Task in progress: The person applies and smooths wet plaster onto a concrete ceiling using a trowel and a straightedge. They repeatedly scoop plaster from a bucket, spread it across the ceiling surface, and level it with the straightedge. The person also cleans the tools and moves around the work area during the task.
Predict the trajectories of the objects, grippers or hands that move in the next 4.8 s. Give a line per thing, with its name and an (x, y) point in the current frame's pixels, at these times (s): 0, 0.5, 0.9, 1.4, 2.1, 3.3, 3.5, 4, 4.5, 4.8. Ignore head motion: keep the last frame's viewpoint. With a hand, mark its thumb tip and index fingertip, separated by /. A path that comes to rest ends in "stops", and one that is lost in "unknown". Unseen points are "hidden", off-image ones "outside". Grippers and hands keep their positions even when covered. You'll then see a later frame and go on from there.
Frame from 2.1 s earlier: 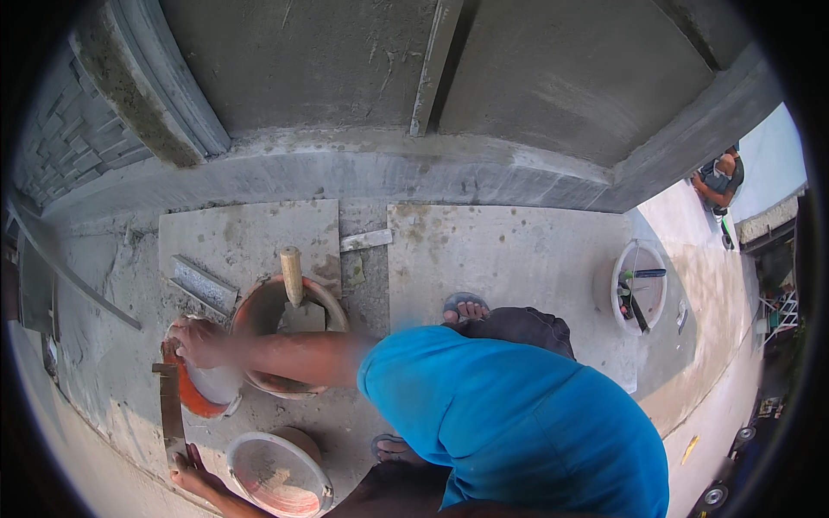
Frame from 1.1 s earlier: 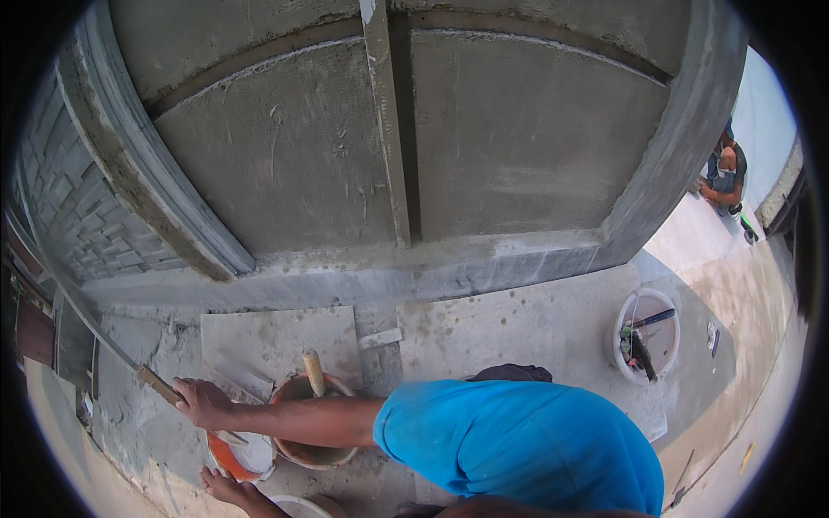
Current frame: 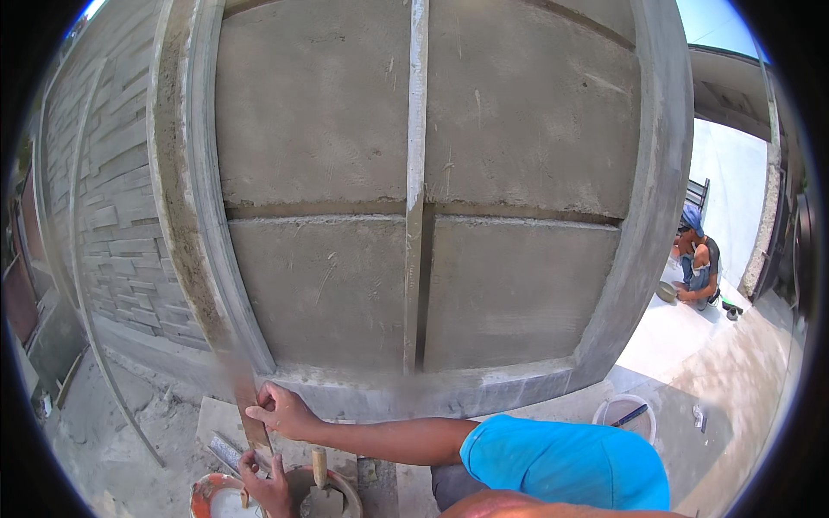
notched wooden straightedge: (253, 417) (261, 413) (223, 499) outside outside outside outside outside hidden hidden
left hand: (277, 459)/(250, 451) (269, 465)/(246, 452) outside outside outside outside outside (745, 372)/(712, 397) (705, 317)/(697, 337) (684, 292)/(678, 305)
right hand: (248, 409)/(262, 405) (279, 411)/(287, 401) (416, 468)/(405, 456) (439, 454)/(435, 449) (499, 477)/(490, 459) unknown

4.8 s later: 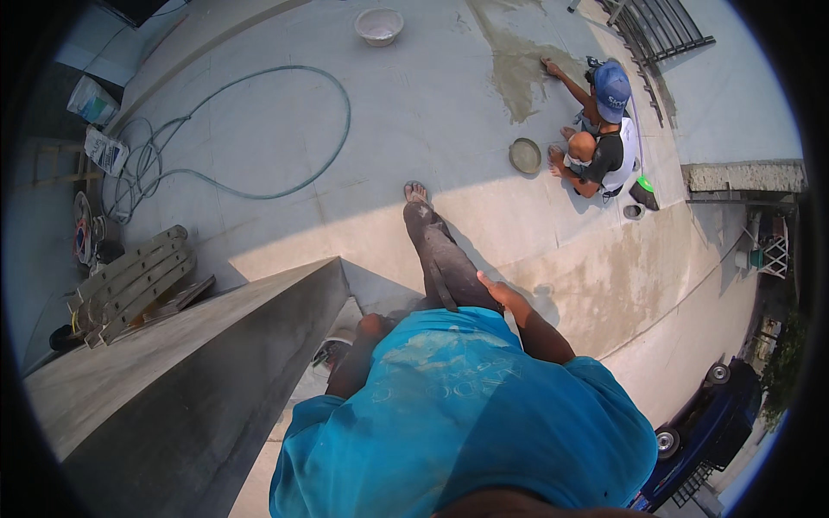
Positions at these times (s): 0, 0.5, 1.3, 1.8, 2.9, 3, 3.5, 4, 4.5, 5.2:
left hand: (391, 323)/(380, 325) (323, 196)/(327, 207) (231, 50)/(229, 58) (230, 14)/(232, 22) outside outside outside outside outside outside
right hand: (476, 272)/(481, 287) (397, 109)/(405, 114) (357, 25)/(370, 41) outside outside outside outside outside unknown

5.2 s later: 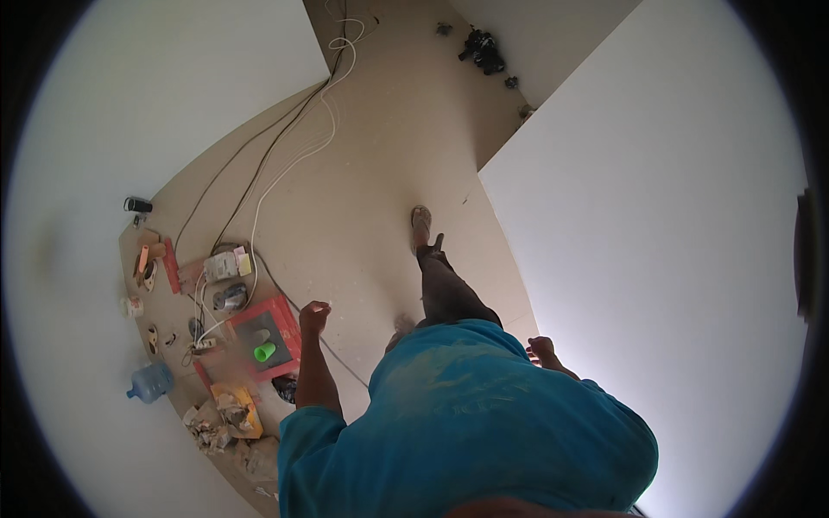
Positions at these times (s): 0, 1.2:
left hand: (331, 310)/(329, 308) (323, 22)/(323, 27)
right hand: (527, 340)/(527, 343) (471, 124)/(468, 127)

